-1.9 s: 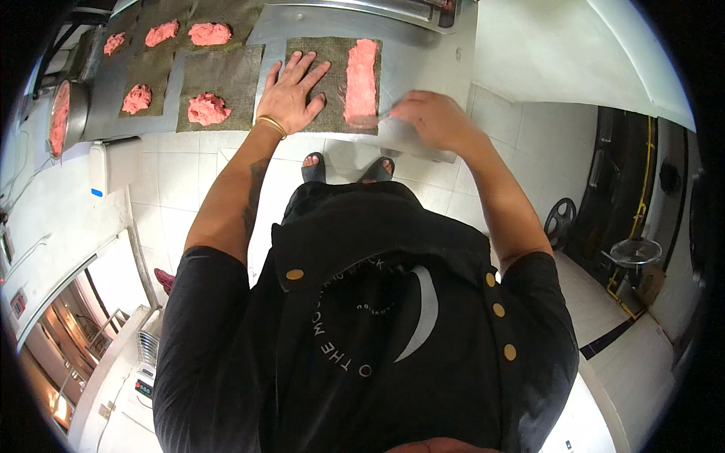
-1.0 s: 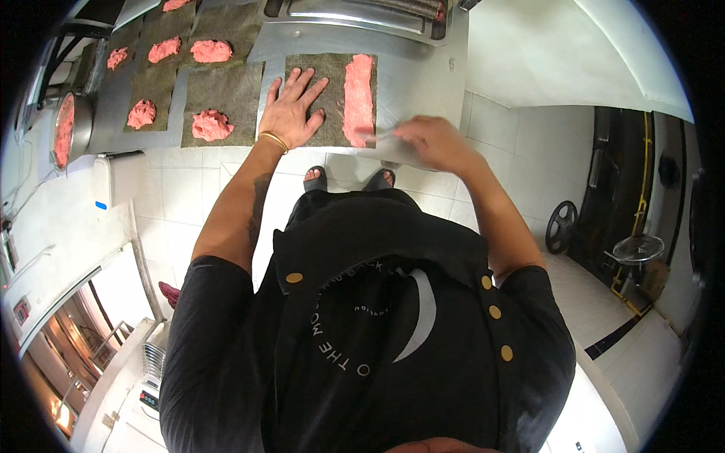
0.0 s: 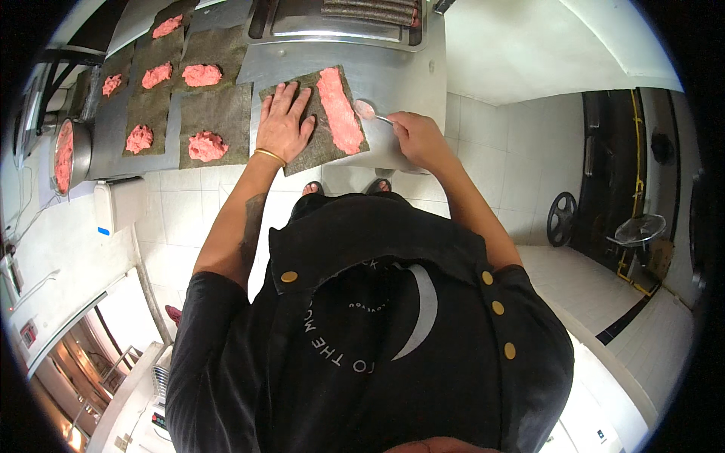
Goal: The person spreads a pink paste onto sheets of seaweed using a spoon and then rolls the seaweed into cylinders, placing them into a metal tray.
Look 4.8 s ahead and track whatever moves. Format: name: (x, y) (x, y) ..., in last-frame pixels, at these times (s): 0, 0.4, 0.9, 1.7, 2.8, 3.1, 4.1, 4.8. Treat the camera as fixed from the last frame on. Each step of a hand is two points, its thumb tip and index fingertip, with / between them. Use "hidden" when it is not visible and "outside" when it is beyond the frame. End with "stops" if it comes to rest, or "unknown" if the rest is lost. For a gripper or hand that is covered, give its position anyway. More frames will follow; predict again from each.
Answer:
metal spoon: (378, 117) (373, 112) (382, 155) (380, 156) (342, 134) (335, 126) (361, 120) (365, 135)
seaweed sheet with pink paste strip: (316, 118) (316, 117) (316, 117) (315, 117) (343, 134) (347, 132) (346, 132) (326, 135)
right hand: (396, 125)/(388, 118) (393, 122)/(385, 116) (409, 169)/(400, 157) (402, 168)/(392, 157) (362, 152)/(351, 138) (354, 152)/(346, 133) (371, 148)/(368, 131) (381, 159)/(376, 145)

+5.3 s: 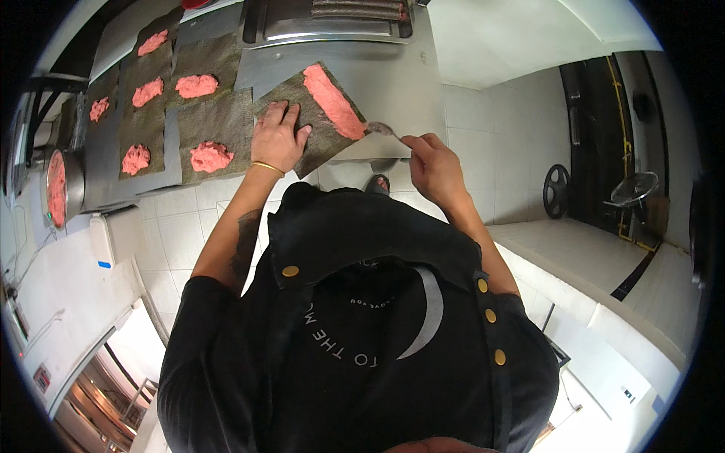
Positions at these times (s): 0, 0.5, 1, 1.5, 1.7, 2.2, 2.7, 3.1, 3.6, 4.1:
metal spoon: (393, 135) (376, 115) (368, 131) (367, 150) (357, 100) (355, 112) (369, 138) (367, 123) (366, 125) (369, 78)
right hand: (414, 155)/(407, 140) (393, 123)/(390, 118) (391, 137)/(386, 134) (388, 144)/(382, 142) (377, 98)/(376, 99) (377, 107)/(369, 109) (392, 128)/(381, 127) (397, 125)/(386, 120) (394, 123)/(382, 119) (393, 89)/(386, 81)

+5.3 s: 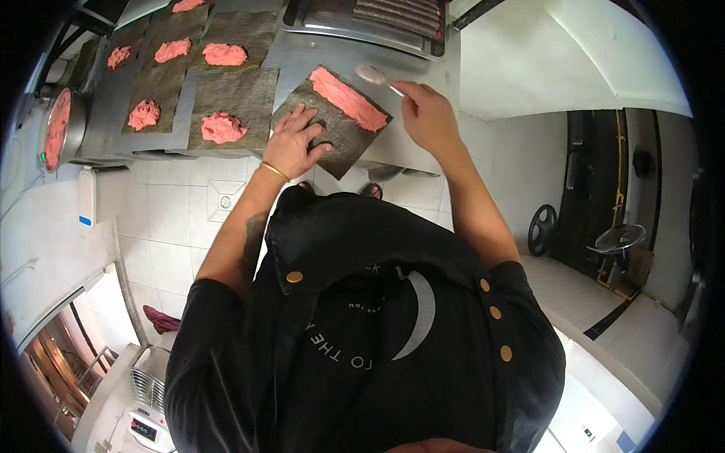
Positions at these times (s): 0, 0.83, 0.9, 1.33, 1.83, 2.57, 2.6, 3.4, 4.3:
metal spoon: (386, 83) (421, 106) (419, 114) (416, 115) (399, 94) (399, 131) (398, 127) (401, 134) (403, 151)
seaweed sheet with pink paste strip: (333, 120) (354, 126) stops
left hand: (323, 146)/(322, 126) (361, 145)/(345, 107) (356, 141)/(344, 102) (351, 137)/(344, 97) (353, 130)/(337, 96) (349, 130)/(332, 98) (348, 131)/(332, 98) (350, 131)/(332, 98) (352, 132)/(340, 98)
right hand: (404, 99)/(395, 87) (440, 110)/(432, 104) (436, 115)/(427, 110) (431, 119)/(425, 116) (415, 93)/(411, 91) (415, 121)/(408, 119) (417, 124)/(410, 122) (422, 138)/(414, 137) (420, 165)/(413, 159)

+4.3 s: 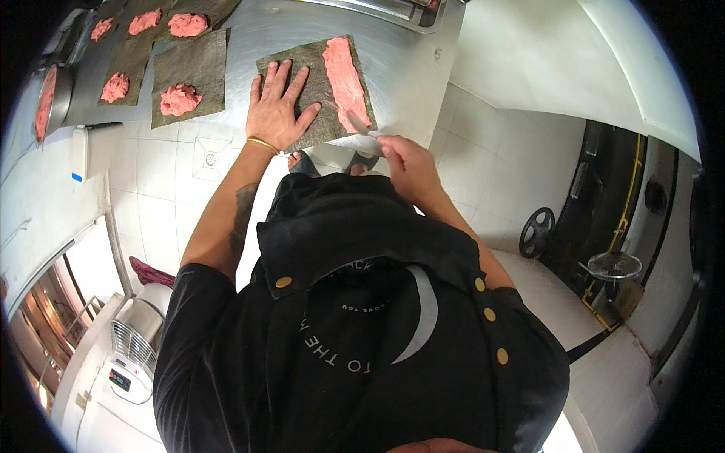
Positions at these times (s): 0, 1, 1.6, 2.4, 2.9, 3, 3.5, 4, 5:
metal spoon: (368, 131) (391, 94) (377, 91) (353, 56) (355, 61) (359, 67) (367, 106) (352, 105) (380, 112)
right hand: (385, 150)/(380, 141) (412, 101)/(407, 97) (400, 93)/(393, 90) (370, 42)/(365, 42) (376, 46)/(371, 47) (377, 56)/(371, 57) (388, 94)/(382, 94) (370, 96)/(361, 95) (400, 107)/(391, 106)

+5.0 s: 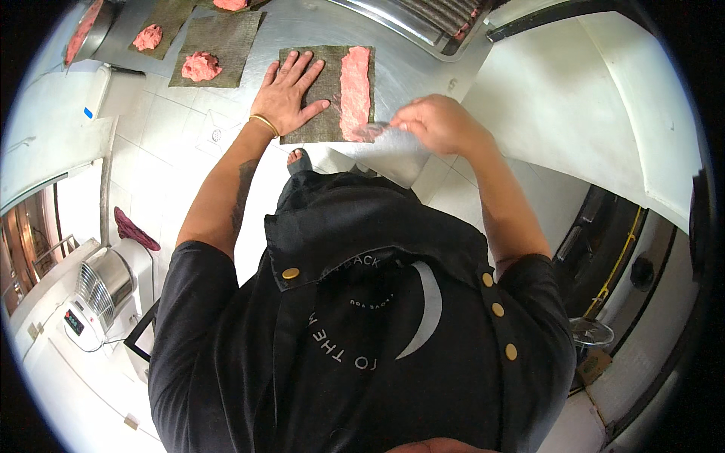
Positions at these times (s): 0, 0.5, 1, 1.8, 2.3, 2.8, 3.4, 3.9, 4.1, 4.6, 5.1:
metal spoon: (382, 127) (379, 134) (384, 146) (383, 134) (375, 122) (369, 153) (406, 151) (409, 142) (426, 147) (396, 126) (361, 124)
seaweed sheet with pink paste strip: (327, 95) (327, 95) (326, 94) (328, 94) (329, 94) (326, 96) (335, 107) (329, 101) (314, 88) (309, 91) (316, 96)
right hand: (402, 126)/(394, 123) (399, 138)/(392, 135) (408, 153)/(399, 148) (409, 148)/(397, 140) (394, 133)/(384, 125) (384, 165)/(379, 156) (409, 176)/(412, 165) (414, 169)/(417, 157) (432, 177)/(435, 165) (426, 144)/(412, 132) (390, 133)/(377, 124)

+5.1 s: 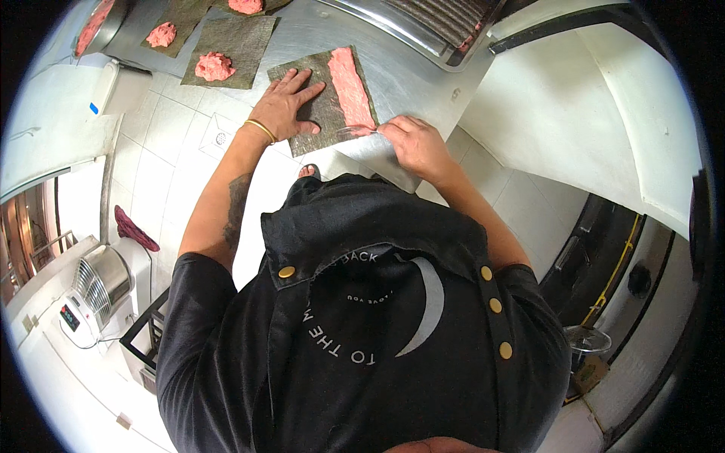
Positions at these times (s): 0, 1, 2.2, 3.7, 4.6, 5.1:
metal spoon: (367, 129) (406, 124) (394, 127) (367, 74) (365, 138) (365, 133)
right hand: (394, 139)/(383, 129) (430, 138)/(421, 131) (415, 139)/(410, 130) (387, 80)/(383, 77) (384, 137)/(381, 134) (391, 136)/(387, 134)

